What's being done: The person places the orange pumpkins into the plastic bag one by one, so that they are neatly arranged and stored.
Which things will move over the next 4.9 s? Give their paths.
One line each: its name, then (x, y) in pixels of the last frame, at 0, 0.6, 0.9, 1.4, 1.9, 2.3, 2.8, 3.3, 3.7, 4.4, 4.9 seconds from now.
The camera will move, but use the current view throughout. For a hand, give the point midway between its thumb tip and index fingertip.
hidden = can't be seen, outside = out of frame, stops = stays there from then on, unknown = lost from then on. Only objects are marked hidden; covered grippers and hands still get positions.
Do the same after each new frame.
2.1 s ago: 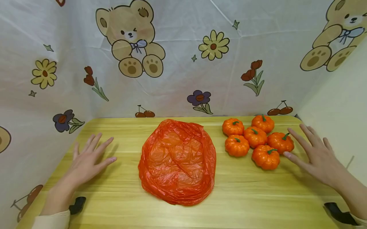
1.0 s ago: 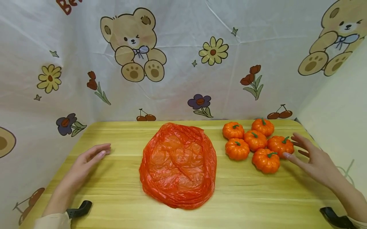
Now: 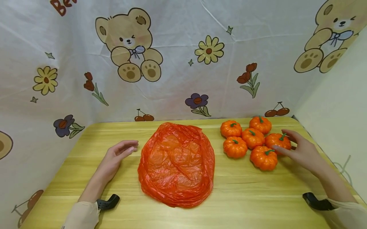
small orange pumpkin: (278, 142) (278, 142) (277, 142) (284, 136) (281, 130) (262, 124) (238, 125) (219, 123) (205, 122) (180, 122) (167, 135)
left hand: (136, 146) (150, 150) stops
right hand: (281, 138) (279, 140) (281, 141) (288, 134) (283, 128) (265, 123) (239, 123) (219, 121) (205, 121) (179, 122) (166, 136)

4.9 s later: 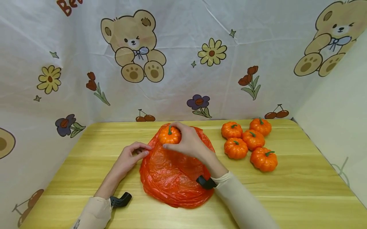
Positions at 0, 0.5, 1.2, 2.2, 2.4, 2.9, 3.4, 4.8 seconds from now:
small orange pumpkin: (170, 135) (161, 148) (160, 154) stops
right hand: (169, 136) (160, 149) (158, 154) (182, 144) (192, 139) (208, 137) (226, 138) (270, 145)

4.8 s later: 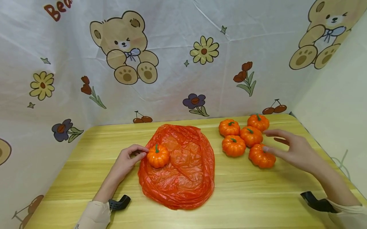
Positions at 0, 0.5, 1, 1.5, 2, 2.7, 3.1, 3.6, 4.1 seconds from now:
small orange pumpkin: (262, 156) (262, 156) (259, 160) (258, 160) (257, 149) (243, 148) (227, 146) (206, 149) (179, 141)
right hand: (267, 142) (264, 150) (259, 159) (260, 159) (258, 149) (243, 147) (229, 145) (207, 148) (180, 140)

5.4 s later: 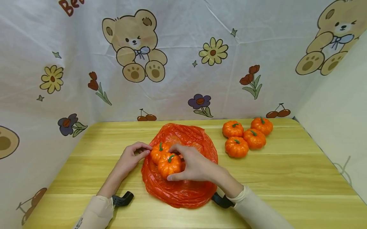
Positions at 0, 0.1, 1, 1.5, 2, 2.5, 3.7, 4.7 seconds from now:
small orange pumpkin: (170, 165) (169, 166) (168, 174) stops
right hand: (169, 167) (169, 168) (175, 175) (178, 171) (198, 160) (232, 143) (262, 136) (259, 141)

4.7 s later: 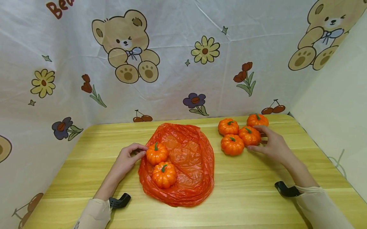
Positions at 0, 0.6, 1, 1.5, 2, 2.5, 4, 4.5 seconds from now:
small orange pumpkin: (249, 136) (250, 136) (253, 130) (249, 128) (236, 126) (212, 125) (169, 132) (170, 137)
right hand: (254, 138) (255, 138) (259, 132) (255, 130) (242, 127) (218, 127) (173, 133) (174, 137)

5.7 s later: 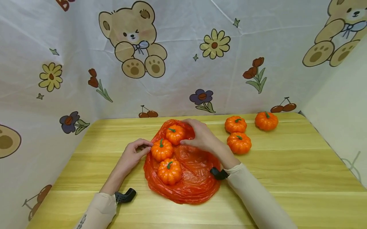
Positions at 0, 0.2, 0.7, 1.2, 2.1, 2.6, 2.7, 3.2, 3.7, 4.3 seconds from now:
small orange pumpkin: (239, 143) (239, 143) (239, 143) (239, 143) (239, 143) (239, 143) (239, 143) (238, 145) (234, 148) (232, 148)
right hand: (184, 132) (190, 129) (209, 126) (227, 129) (259, 135) (257, 139) (255, 139) (245, 145) (241, 149) (240, 149)

